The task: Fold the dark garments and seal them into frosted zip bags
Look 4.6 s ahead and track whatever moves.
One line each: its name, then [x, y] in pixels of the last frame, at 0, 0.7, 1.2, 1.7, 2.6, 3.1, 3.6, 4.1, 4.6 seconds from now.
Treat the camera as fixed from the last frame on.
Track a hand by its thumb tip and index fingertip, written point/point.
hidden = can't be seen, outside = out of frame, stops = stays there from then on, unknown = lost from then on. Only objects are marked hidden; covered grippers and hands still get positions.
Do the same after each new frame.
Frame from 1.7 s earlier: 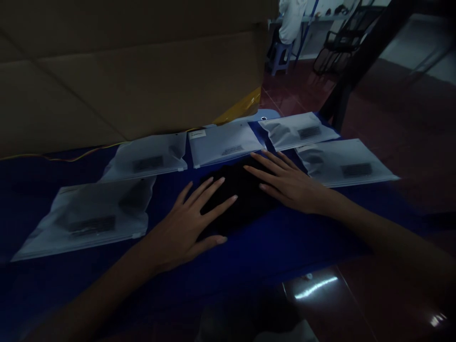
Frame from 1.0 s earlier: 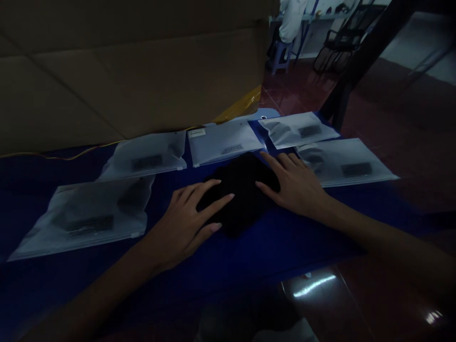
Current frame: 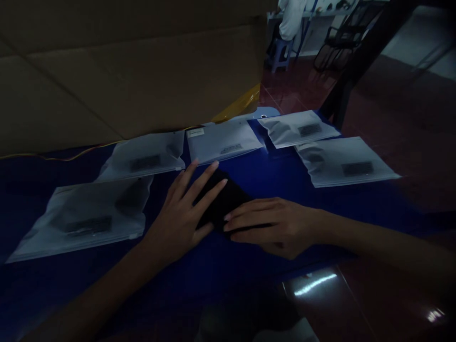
black garment: [227, 204] [232, 196] [232, 196] [231, 228] [229, 226] [221, 233] [229, 220] [240, 218] [242, 203]
frosted zip bag with white label: [224, 142] [224, 142] [224, 142] [224, 142] [227, 168] [235, 170] [231, 171] [234, 175] [235, 181]
left hand: [214, 212]/[228, 181] [220, 221]/[226, 182] [219, 219]/[224, 180] [212, 199]/[210, 168] [199, 197]/[213, 189] [211, 205]/[218, 193] [209, 206]/[217, 196] [215, 207]/[217, 208] [223, 218]/[224, 219]
right hand: [250, 241]/[233, 243] [256, 201]/[240, 181] [260, 197]/[236, 185] [256, 221]/[234, 216] [249, 223]/[238, 222] [243, 226]/[229, 224] [257, 195]/[233, 187] [255, 199]/[236, 196] [264, 190]/[247, 183]

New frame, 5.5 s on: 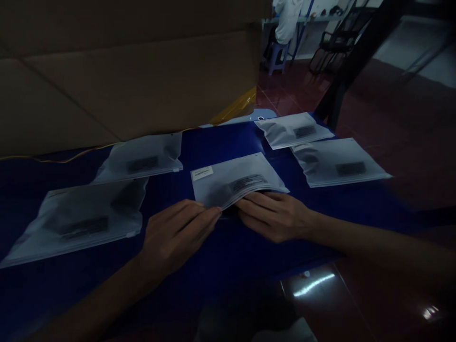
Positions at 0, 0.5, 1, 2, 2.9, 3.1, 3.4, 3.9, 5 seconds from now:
black garment: [232, 198] [233, 190] [233, 190] [234, 187] [222, 178] [225, 187] hidden hidden hidden
frosted zip bag with white label: [237, 181] [236, 178] [240, 180] [239, 178] [225, 174] [230, 180] [232, 196] [233, 201] [236, 197]
left hand: [214, 211]/[220, 211] [220, 215]/[232, 192] [213, 221]/[232, 203] [210, 218]/[232, 205] [182, 196]/[195, 191] [195, 213]/[210, 205] [209, 227]/[223, 201] [215, 232]/[227, 191] [193, 220]/[229, 189]
right hand: [243, 215]/[238, 213] [245, 212]/[235, 211] [236, 231]/[226, 224] [242, 220]/[242, 220] [266, 185]/[263, 184] [253, 208]/[241, 187] [245, 223]/[230, 183] [243, 230]/[225, 190] [246, 203]/[230, 194]

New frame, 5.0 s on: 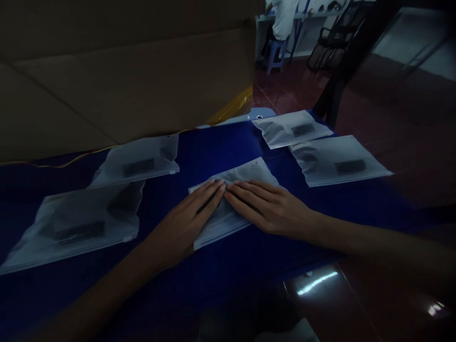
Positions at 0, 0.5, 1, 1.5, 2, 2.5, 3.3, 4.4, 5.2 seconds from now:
frosted zip bag with white label: [232, 199] [293, 146] [311, 142] [320, 144] stops
frosted zip bag with white label: [138, 160] [138, 160] [139, 159] [174, 162] [203, 175] [205, 185] [212, 172] [215, 165] [217, 166]
black garment: hidden hidden hidden hidden [203, 178] [204, 188] [211, 175] [212, 170] [212, 171]
left hand: [191, 223]/[226, 191] [196, 199]/[191, 171] [193, 198]/[177, 171] [213, 215]/[208, 180] [233, 247]/[236, 209] [224, 227]/[233, 230] [177, 190]/[188, 191] [187, 193]/[190, 176] [190, 195]/[197, 193]
right hand: [244, 204]/[227, 196] [292, 154]/[277, 144] [300, 153]/[308, 134] [242, 202]/[234, 181] [247, 199]/[245, 203] [238, 231]/[241, 232] [253, 194]/[260, 202] [248, 197]/[244, 196] [245, 208]/[229, 203]

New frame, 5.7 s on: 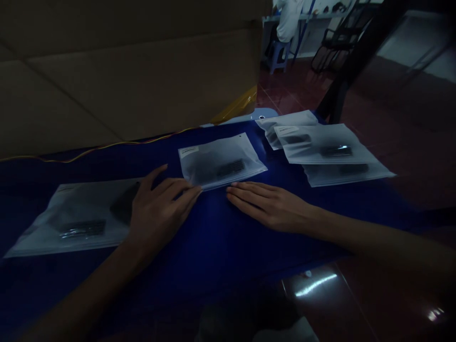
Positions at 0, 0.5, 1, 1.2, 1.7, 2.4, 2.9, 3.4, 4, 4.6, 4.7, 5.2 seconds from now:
frosted zip bag with white label: [221, 162] [222, 167] [231, 181] [233, 182] [236, 186] [222, 154] [221, 146] stops
black garment: [215, 168] [215, 172] [226, 190] [229, 192] [234, 210] [229, 191] [231, 207] [244, 213] [246, 213] [224, 192] stops
left hand: [197, 191]/[201, 190] [204, 197]/[210, 194] [214, 221]/[227, 218] [219, 220]/[231, 217] [219, 233]/[227, 186] [199, 192]/[211, 178] [196, 192]/[202, 166] [225, 219]/[207, 164] [227, 268]/[244, 246] [186, 196]/[186, 189] [184, 193]/[187, 179] [184, 191]/[189, 173]
right hand: [248, 207]/[228, 198] [247, 206]/[228, 196] [248, 199]/[228, 191] [250, 195]/[233, 190] [242, 223]/[236, 220] [249, 202]/[236, 200] [252, 207]/[234, 195] [255, 173]/[246, 169] [257, 188]/[249, 181] [276, 181]/[261, 150] [277, 181]/[259, 154] [259, 189]/[245, 170]

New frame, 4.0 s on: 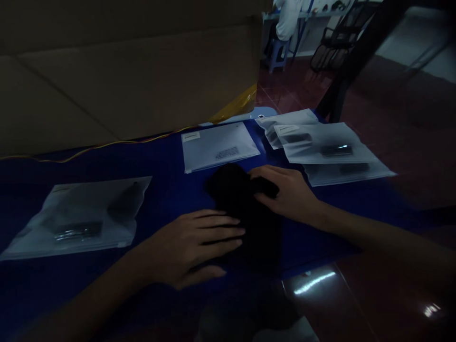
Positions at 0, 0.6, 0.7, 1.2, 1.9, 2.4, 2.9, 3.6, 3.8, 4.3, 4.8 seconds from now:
black garment: [246, 214] [223, 192] [224, 192] [223, 192] [223, 194] [226, 196] [236, 232] [230, 227] [228, 226] [227, 223] [227, 222]
left hand: [227, 270]/[244, 247] [185, 196]/[185, 189] [183, 193]/[185, 179] [183, 191]/[188, 173] [181, 187]/[184, 181] [180, 206]/[172, 202] [183, 278]/[219, 241] [217, 244]/[225, 195] [209, 241]/[216, 190] [206, 236]/[210, 185] [205, 235]/[208, 185]
right hand: [257, 188]/[248, 181] [276, 180]/[260, 149] [277, 181]/[259, 154] [259, 189]/[245, 170] [253, 185]/[255, 165] [266, 194]/[261, 160] [338, 305]/[296, 267] [257, 221]/[241, 177] [253, 214]/[239, 175] [251, 208]/[241, 169] [252, 211]/[239, 172]

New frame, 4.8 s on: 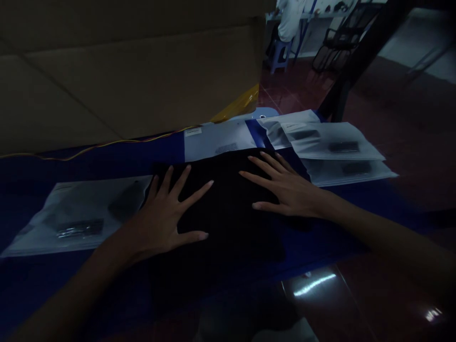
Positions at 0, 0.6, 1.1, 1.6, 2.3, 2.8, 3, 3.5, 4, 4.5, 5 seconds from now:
black garment: [228, 221] [228, 221] [227, 219] [231, 217] [229, 205] [229, 201] [229, 195] [228, 189] [225, 179] [229, 180] [230, 196]
left hand: [206, 234]/[210, 184] [213, 265]/[228, 199] [216, 281]/[239, 218] [213, 285]/[215, 254] [203, 271]/[187, 271] [158, 166]/[183, 176] [181, 178]/[177, 163] [190, 192]/[203, 168] [194, 200]/[198, 173] [194, 204]/[203, 176] [206, 225]/[222, 195]
right hand: [253, 210]/[241, 172] [253, 209]/[241, 172] [257, 222]/[239, 177] [271, 254]/[249, 212] [268, 219]/[261, 222] [265, 166]/[259, 161] [269, 161]/[259, 153] [263, 178]/[256, 166] [281, 238]/[249, 202] [276, 185]/[263, 180] [266, 165]/[270, 163]

